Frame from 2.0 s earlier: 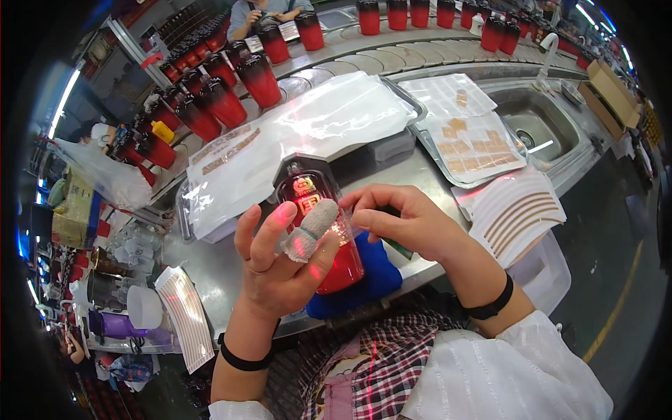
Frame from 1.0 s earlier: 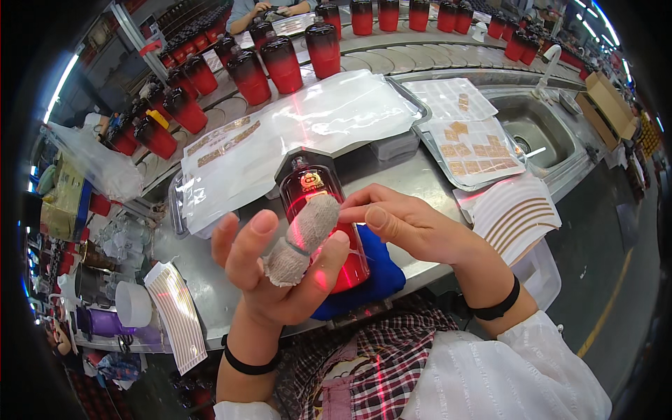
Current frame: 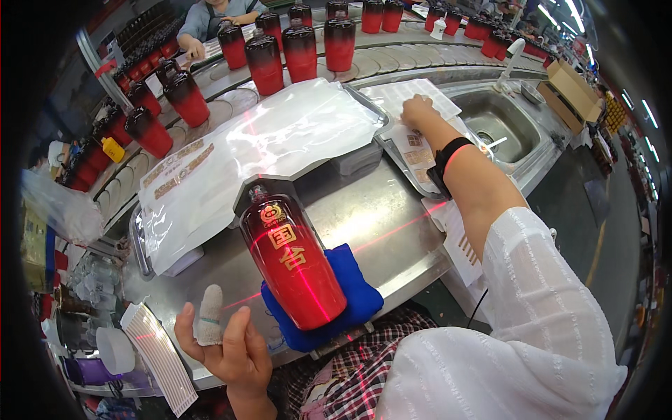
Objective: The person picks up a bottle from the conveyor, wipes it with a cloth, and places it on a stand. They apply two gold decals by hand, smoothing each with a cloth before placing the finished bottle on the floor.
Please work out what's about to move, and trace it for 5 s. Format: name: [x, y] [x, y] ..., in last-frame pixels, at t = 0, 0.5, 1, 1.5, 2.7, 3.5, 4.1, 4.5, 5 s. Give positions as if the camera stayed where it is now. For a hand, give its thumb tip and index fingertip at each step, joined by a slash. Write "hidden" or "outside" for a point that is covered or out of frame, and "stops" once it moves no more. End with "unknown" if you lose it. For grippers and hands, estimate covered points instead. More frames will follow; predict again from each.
small gold text decal: [348, 202] [364, 166] [304, 282] [316, 302] [313, 299] [315, 302] stops
dark green squeegee: hidden hidden hidden hidden [350, 267] [351, 267] [352, 265] [351, 269] [367, 245]
left hand: [238, 320]/[240, 310] [253, 299]/[249, 278] [276, 292]/[257, 257] [288, 311]/[263, 264] [300, 304]/[255, 260] [299, 308]/[255, 260] [294, 306]/[254, 260] [294, 306]/[253, 260] [301, 305]/[253, 261]
right hand: [404, 112]/[407, 106] [375, 159]/[380, 153] [330, 276]/[333, 265] [333, 289]/[337, 278] [330, 292]/[340, 271] [331, 294]/[340, 272] [331, 287]/[338, 270] [332, 296]/[340, 271] [344, 269]/[344, 246]

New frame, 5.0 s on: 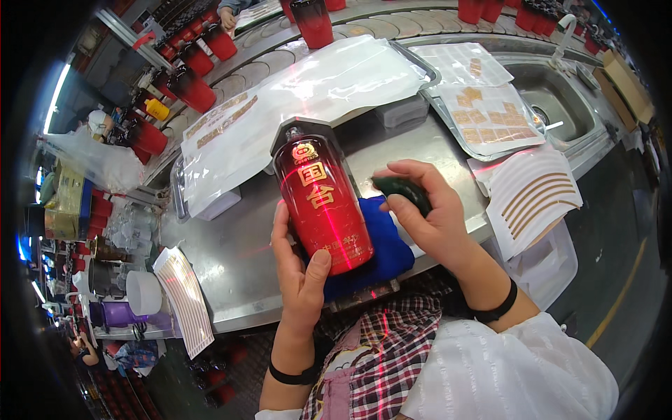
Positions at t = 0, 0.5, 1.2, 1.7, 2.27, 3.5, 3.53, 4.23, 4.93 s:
long gold band decal with round emblem: [227, 121] [227, 121] [227, 121] [227, 121] [230, 121] [277, 184] [277, 184] [331, 79] [342, 223]
dark green squeegee: [402, 193] [392, 232] [399, 226] [391, 217] [408, 216] hidden hidden hidden hidden
left hand: [326, 249]/[285, 202] [332, 268]/[298, 219] [363, 284]/[361, 252] [329, 282]/[313, 245] [206, 141]/[210, 132] [260, 171]/[256, 167] [259, 170]/[255, 166] [255, 128]/[251, 136] [265, 249]/[270, 254]
right hand: [375, 215]/[378, 192] [383, 220]/[386, 204] [389, 220]/[391, 200] [382, 206]/[383, 191] [403, 205]/[399, 185] [312, 197]/[300, 179] [317, 198]/[313, 191] [380, 67]/[387, 66] [387, 204]/[401, 209]

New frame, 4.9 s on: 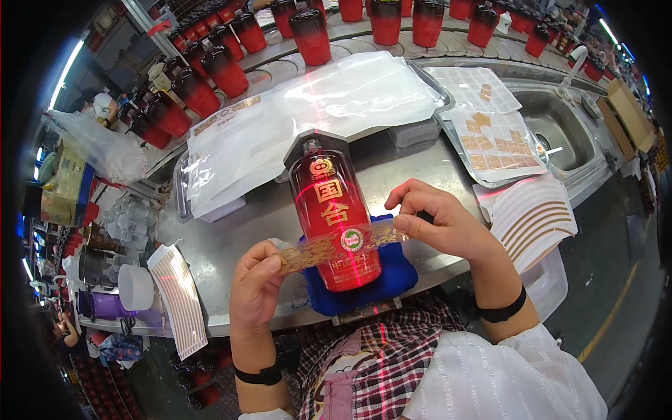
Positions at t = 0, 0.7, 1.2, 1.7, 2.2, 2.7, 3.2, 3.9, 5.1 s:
small gold text decal: [351, 268] [351, 268] [351, 268] [351, 268] [351, 268] [351, 268] [351, 268] [351, 268] [367, 266]
left hand: [273, 259]/[276, 264] [275, 256]/[277, 263] [276, 252]/[281, 260] [277, 252]/[283, 260] [284, 253]/[289, 260] [283, 249]/[286, 245] [328, 242]/[294, 205] [328, 240]/[293, 205] [320, 248]/[301, 213]
right hand: [397, 225]/[409, 230] [386, 226]/[399, 231] [384, 225]/[397, 227] [383, 224]/[395, 227] [382, 225]/[394, 227] [379, 226]/[391, 226] [377, 227]/[386, 227] [391, 226]/[389, 209] [375, 287]/[364, 235]

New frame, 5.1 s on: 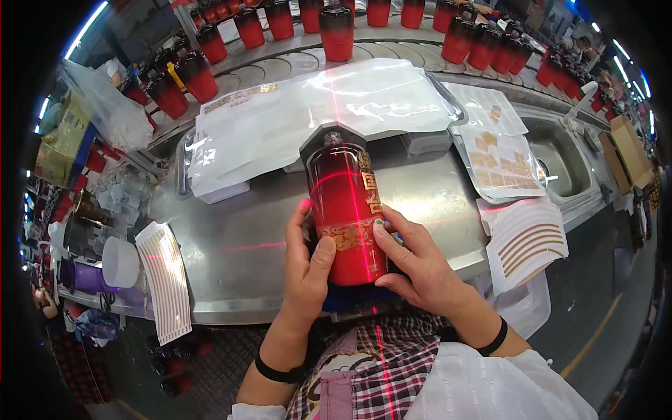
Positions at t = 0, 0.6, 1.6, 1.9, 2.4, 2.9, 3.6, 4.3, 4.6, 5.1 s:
small gold text decal: [375, 260] [374, 258] [380, 258] [382, 258] hidden hidden [345, 262] [342, 261] hidden hidden
long gold band decal with round emblem: [352, 234] [353, 231] [354, 232] [355, 232] [355, 231] [329, 235] [336, 233] [348, 229] [348, 232] [341, 234]
left hand: [329, 237]/[310, 201] [321, 228]/[313, 198] [311, 226]/[314, 198] [317, 251]/[305, 213] [355, 280]/[313, 228] [405, 292]/[354, 228] [364, 276]/[311, 217] [366, 277]/[327, 219] [366, 279]/[321, 219] [368, 276]/[327, 216]
right hand: [376, 284]/[374, 229] [375, 280]/[370, 229] [377, 281]/[372, 229] [378, 282]/[373, 229] [378, 280]/[373, 226] [379, 281]/[374, 227] [376, 280]/[370, 231] [373, 277]/[369, 226] [396, 258]/[387, 216] [381, 219]/[390, 200]

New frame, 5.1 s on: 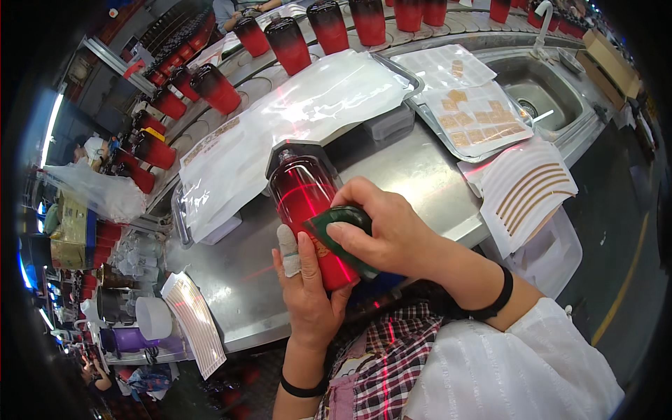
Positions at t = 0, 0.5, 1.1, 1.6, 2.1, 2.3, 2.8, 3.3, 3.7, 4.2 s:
red and black bottle: [312, 218] [316, 221] [316, 218] [319, 219] [327, 214] [316, 222] [315, 220] [313, 222] [319, 217] [320, 218]
dark green squeegee: [343, 236] [384, 238] [370, 230] [361, 216] [372, 209] [365, 218] [369, 229] [379, 215] [383, 197] [360, 233]
left hand: [359, 277]/[300, 234] [336, 274]/[284, 229] [320, 238]/[277, 207] [311, 264]/[269, 226] [358, 273]/[330, 233] [352, 277]/[310, 237] [344, 277]/[293, 247] [356, 274]/[297, 238] [359, 275]/[288, 237] [358, 278]/[279, 241]
right hand: [347, 223]/[353, 201] [374, 227]/[369, 213] [362, 225]/[359, 203] [358, 214]/[359, 194] [365, 207]/[368, 186] [363, 218]/[361, 193] [362, 214]/[361, 195] [366, 204]/[366, 187] [370, 198]/[372, 181] [361, 249]/[350, 227]

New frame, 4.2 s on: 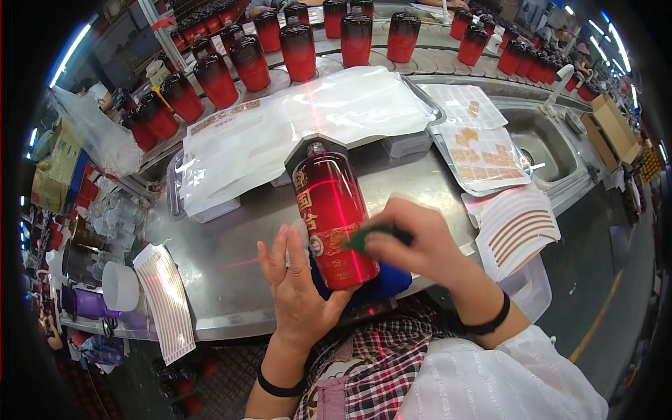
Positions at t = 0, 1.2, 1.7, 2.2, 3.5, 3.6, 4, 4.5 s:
small gold text decal: [336, 269] [340, 267] [335, 269] [365, 265] hidden hidden hidden [345, 268]
dark green squeegee: [378, 238] [387, 237] [398, 216] [378, 232] [354, 242] [350, 245] [377, 235] [372, 240]
left hand: [359, 283]/[292, 231] [361, 282]/[298, 229] [361, 281]/[299, 227] [364, 282]/[300, 225] [367, 279]/[306, 228] [368, 279]/[306, 229] [364, 278]/[306, 225] [366, 284]/[317, 238]
right hand: [375, 254]/[371, 230] [385, 208]/[385, 203] [386, 212]/[388, 199] [376, 213]/[377, 198] [353, 232]/[352, 210] [347, 233]/[346, 211] [375, 218]/[374, 205] [368, 224]/[369, 213]

